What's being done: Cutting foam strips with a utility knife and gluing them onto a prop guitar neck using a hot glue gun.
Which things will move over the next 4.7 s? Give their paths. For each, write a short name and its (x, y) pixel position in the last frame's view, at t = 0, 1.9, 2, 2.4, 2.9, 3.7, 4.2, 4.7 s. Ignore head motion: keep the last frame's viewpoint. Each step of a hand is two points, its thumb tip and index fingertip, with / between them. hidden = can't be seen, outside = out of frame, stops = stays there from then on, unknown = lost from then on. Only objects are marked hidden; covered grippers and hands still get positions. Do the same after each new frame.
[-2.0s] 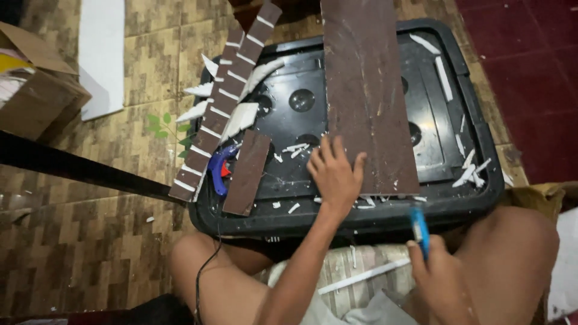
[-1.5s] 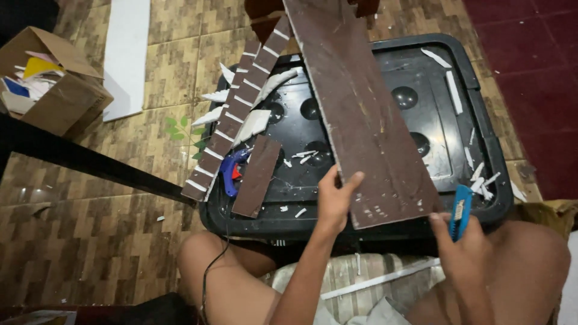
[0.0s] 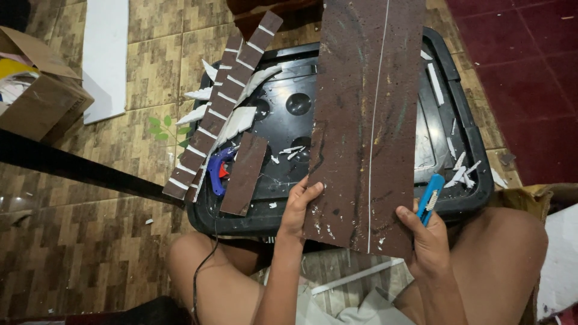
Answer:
blue utility knife: (430, 199) hidden outside (470, 260) (425, 238) (348, 163) stops
long brown foam strip: hidden hidden (567, 173) (424, 156) (404, 110) (426, 128) (416, 130) (405, 135)

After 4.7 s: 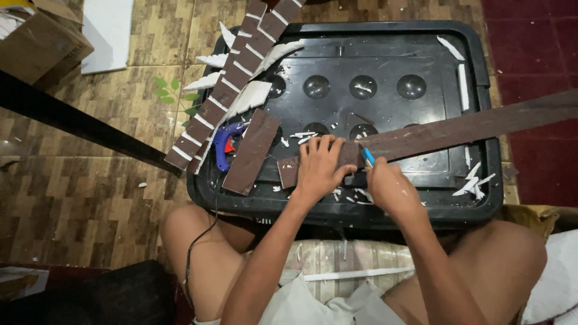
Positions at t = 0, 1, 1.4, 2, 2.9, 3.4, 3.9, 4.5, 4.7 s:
blue utility knife: (368, 157) (375, 182) (378, 185) (479, 177) (517, 188) (498, 205) (525, 211) (505, 201) (488, 198)
long brown foam strip: (438, 135) (437, 141) (442, 142) (470, 154) (494, 159) (479, 166) (508, 174) (487, 171) (467, 158)
short brown foam offcut: hidden hidden hidden (330, 175) (283, 180) hidden hidden hidden hidden
left hand: (352, 169)/(342, 141) (353, 168)/(343, 142) (355, 170)/(344, 143) (370, 189)/(345, 149) (293, 203)/(267, 162) (325, 193)/(304, 174) (462, 263)/(468, 248) (290, 169)/(280, 151) (284, 153)/(262, 120)
right hand: (371, 171)/(381, 177) (376, 196)/(384, 203) (378, 198)/(387, 206) (438, 169)/(463, 173) (496, 168)/(524, 172) (462, 196)/(483, 201) (500, 203)/(509, 200) (482, 202)/(494, 198) (467, 199)/(476, 191)

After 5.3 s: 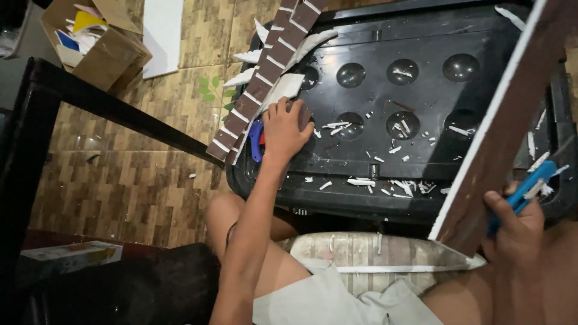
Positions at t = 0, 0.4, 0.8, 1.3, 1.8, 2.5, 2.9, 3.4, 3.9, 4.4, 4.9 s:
blue utility knife: (528, 190) (510, 188) (505, 189) (504, 188) (496, 190) (494, 189) (468, 195) (428, 204) (474, 202) (472, 200) (469, 199)
long brown foam strip: (506, 122) (481, 124) (472, 128) (469, 133) (462, 134) (459, 133) (442, 130) (405, 124) (406, 122) (362, 100) (361, 100)
small brown foam rectangle: (289, 131) (289, 131) (289, 130) (286, 140) (285, 142) (285, 142) (268, 142) (277, 136) stops
left hand: (311, 124)/(300, 101) (312, 124)/(303, 103) (311, 121)/(302, 100) (306, 109)/(296, 93) (295, 98)/(274, 82) (303, 96)/(284, 76) (335, 123)/(293, 82) (380, 172)/(383, 155) (351, 165)/(356, 146) (348, 130)/(347, 113) (353, 133)/(351, 117)
right hand: (494, 200)/(508, 193) (476, 201)/(491, 194) (472, 201)/(487, 193) (471, 200)/(486, 192) (466, 202)/(480, 193) (464, 201)/(479, 193) (435, 210)/(449, 202) (409, 208)/(413, 210) (461, 196)/(457, 198) (459, 194)/(455, 197) (456, 192)/(451, 195)

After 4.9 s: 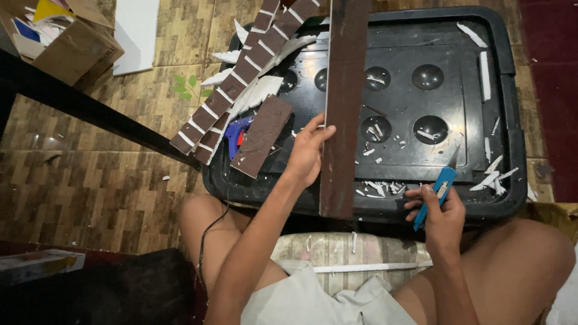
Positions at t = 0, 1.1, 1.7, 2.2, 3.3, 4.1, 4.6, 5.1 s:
blue utility knife: (439, 191) (427, 195) (408, 100) (405, 89) (399, 94) (400, 100) (400, 110) (397, 124)
long brown foam strip: (343, 99) (373, 189) (373, 192) (373, 187) (374, 189) (375, 186) stops
left hand: (336, 130)/(333, 115) (373, 134)/(362, 121) (375, 139)/(377, 123) (377, 135)/(375, 122) (377, 132)/(375, 118) stops
right hand: (427, 186)/(423, 189) (434, 186)/(419, 186) (405, 100)/(404, 104) (404, 88)/(401, 95) (398, 107)/(401, 122) (398, 113)/(406, 127) (397, 125)/(407, 131) (395, 138)/(404, 142)

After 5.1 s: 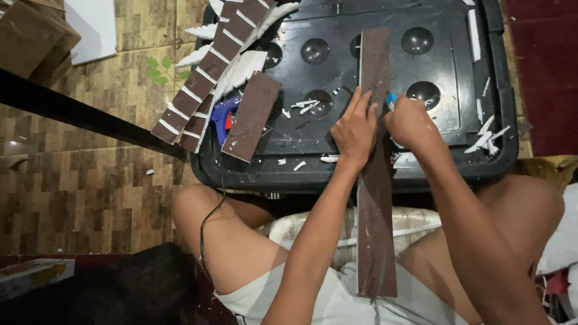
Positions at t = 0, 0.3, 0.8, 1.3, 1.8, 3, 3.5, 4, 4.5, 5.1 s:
blue utility knife: (391, 101) (391, 115) (394, 143) (399, 180) (400, 187) (402, 95) (406, 122) (410, 147) (412, 169) (415, 191)
long brown foam strip: (376, 164) (375, 165) (377, 164) (381, 157) (378, 159) (385, 72) (388, 71) (389, 73) (388, 74) (387, 78)
left hand: (374, 109)/(369, 95) (374, 108)/(370, 95) (374, 108)/(370, 96) (378, 108)/(373, 95) (377, 106)/(372, 93) (388, 90)/(380, 76) (389, 86)/(382, 75) (389, 86)/(382, 75) (387, 87)/(381, 75) (385, 88)/(381, 74)
right hand: (390, 116)/(399, 119) (392, 129)/(399, 131) (396, 157)/(401, 158) (402, 199)/(408, 198) (398, 204)/(403, 198) (400, 111)/(405, 114) (407, 138)/(411, 140) (410, 167)/(415, 166) (412, 190)/(416, 190) (417, 214)/(420, 215)

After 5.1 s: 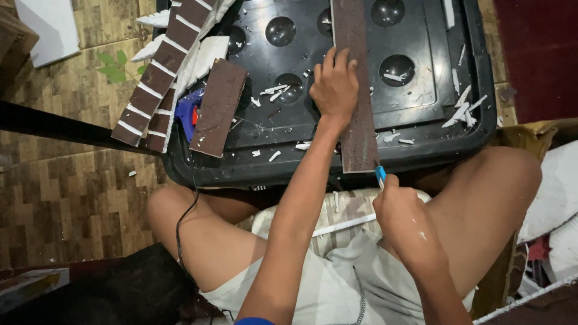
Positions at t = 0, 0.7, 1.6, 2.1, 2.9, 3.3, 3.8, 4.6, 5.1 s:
blue utility knife: (381, 176) (434, 153) (419, 123) (419, 123) (419, 123) (419, 123) (419, 123) (401, 119) (385, 145)
long brown foam strip: (352, 54) (352, 56) (356, 118) (365, 98) (342, 81) (280, 78) (295, 92) (288, 91) (285, 97)
long thin white foam sliver: hidden hidden hidden (377, 131) (445, 110) (560, 132) (437, 148) (509, 105) (509, 105)
left hand: (351, 65)/(346, 51) (351, 70)/(337, 48) (349, 146)/(349, 136) (348, 148)/(351, 135) (311, 147)/(317, 131) (267, 149)/(271, 134) (284, 143)/(285, 124) (281, 134)/(287, 117) (273, 124)/(283, 110)
right hand: (386, 200)/(390, 199) (422, 166)/(432, 162) (373, 134)/(371, 124) (380, 134)/(371, 125) (457, 122)/(452, 108) outside (441, 88)/(444, 75) (415, 132)/(422, 108) (368, 161)/(368, 153)

